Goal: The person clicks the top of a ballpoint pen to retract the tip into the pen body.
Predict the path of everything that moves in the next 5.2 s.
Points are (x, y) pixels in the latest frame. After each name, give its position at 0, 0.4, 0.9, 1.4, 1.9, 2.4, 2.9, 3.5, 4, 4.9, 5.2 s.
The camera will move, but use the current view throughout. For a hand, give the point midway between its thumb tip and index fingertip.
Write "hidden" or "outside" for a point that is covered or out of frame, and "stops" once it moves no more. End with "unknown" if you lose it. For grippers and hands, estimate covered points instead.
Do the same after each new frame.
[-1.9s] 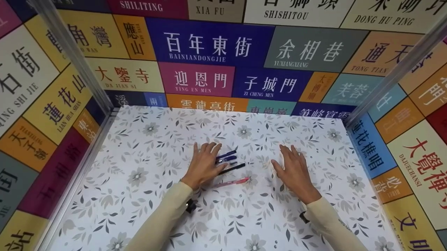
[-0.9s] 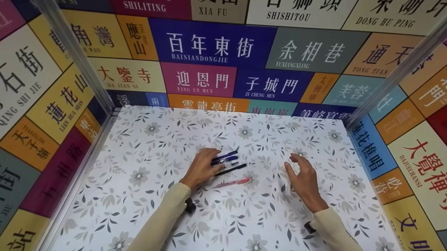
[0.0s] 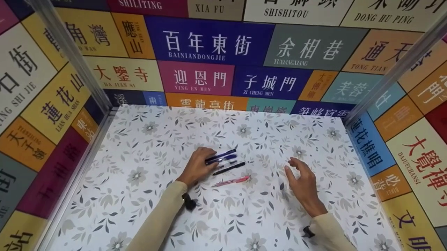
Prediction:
blue and silver ballpoint pen: (222, 160) (222, 159) (221, 160) (221, 158) (221, 159) (225, 158) (230, 159) (238, 160) (245, 163) (250, 166) (251, 166)
left hand: (222, 155) (221, 158) (220, 159) (220, 159) (220, 159) (223, 159) (229, 159) (236, 160) (243, 163) (250, 166) (250, 165)
right hand: (292, 161) (293, 162) (293, 162) (293, 162) (295, 163) (293, 162) (291, 162) (284, 161) (277, 159) (273, 156) (271, 155)

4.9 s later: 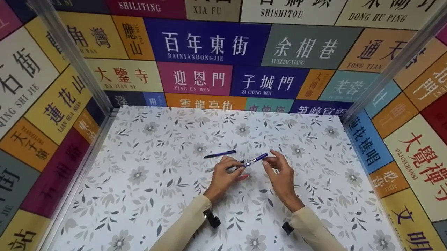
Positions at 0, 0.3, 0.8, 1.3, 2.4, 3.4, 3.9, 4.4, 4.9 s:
left hand: (248, 164) (249, 163) (251, 165) (253, 166) (256, 173) (258, 173) (258, 172) (252, 173) (240, 169)
right hand: (271, 153) (270, 152) (267, 151) (265, 151) (260, 155) (262, 153) (264, 152) (273, 150) (280, 152)

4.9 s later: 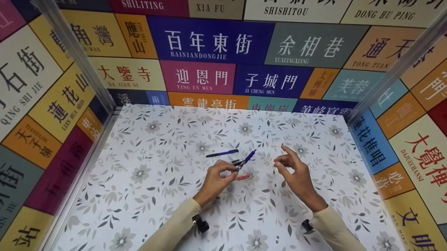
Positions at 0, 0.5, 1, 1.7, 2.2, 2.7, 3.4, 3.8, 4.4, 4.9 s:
blue and silver ballpoint pen: (243, 164) (229, 162) (218, 160) (209, 159) (199, 159) (194, 160) (189, 159) stops
left hand: (242, 168) (230, 166) (219, 164) (210, 163) (201, 165) (196, 164) (190, 162) (189, 161) (196, 160) (210, 163)
right hand: (283, 152) (286, 155) (287, 160) (292, 166) (296, 166) (296, 166) (296, 167) (296, 167) (297, 170) (296, 171)

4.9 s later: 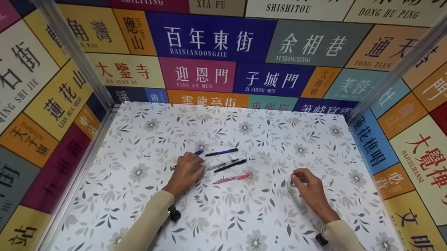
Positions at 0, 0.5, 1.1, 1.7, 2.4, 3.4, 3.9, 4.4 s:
clear grey ballpoint pen: (223, 163) (223, 163) (223, 163) (225, 162) (227, 163) (233, 164) (235, 164) (237, 165)
left hand: (209, 162) (217, 162) (221, 162) (223, 162) (223, 162) (230, 163) (233, 164) (235, 166)
right hand: (296, 171) (293, 172) (291, 173) (291, 173) (290, 173) (288, 172) (285, 171) (280, 170)

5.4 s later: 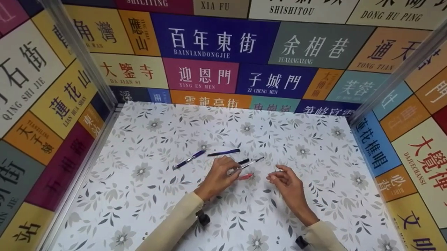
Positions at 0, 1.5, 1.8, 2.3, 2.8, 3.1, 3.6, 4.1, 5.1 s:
clear grey ballpoint pen: (247, 166) (260, 170) stops
left hand: (245, 167) (258, 171) (259, 172) (259, 171) (260, 172) (261, 173) (262, 176) (262, 176) (264, 179)
right hand: (277, 168) (276, 160) (275, 160) (275, 159) (273, 160) (273, 161) (273, 162) (271, 163) (268, 164)

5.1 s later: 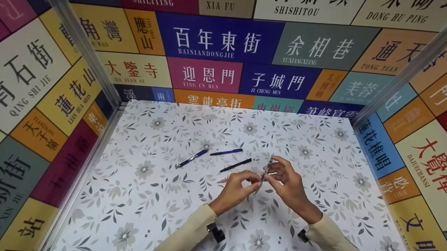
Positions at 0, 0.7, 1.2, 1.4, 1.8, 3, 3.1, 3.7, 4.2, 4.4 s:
clear grey ballpoint pen: (265, 172) (265, 172) (265, 172) (264, 173) (264, 173) (263, 171) (262, 171) (256, 173) (247, 173) (244, 173)
left hand: (267, 179) (266, 179) (266, 180) (266, 181) (266, 180) (264, 179) (263, 179) (257, 178) (249, 177) (246, 177)
right hand: (271, 164) (270, 164) (270, 166) (269, 166) (269, 166) (271, 164) (271, 165) (271, 167) (278, 168) (282, 168)

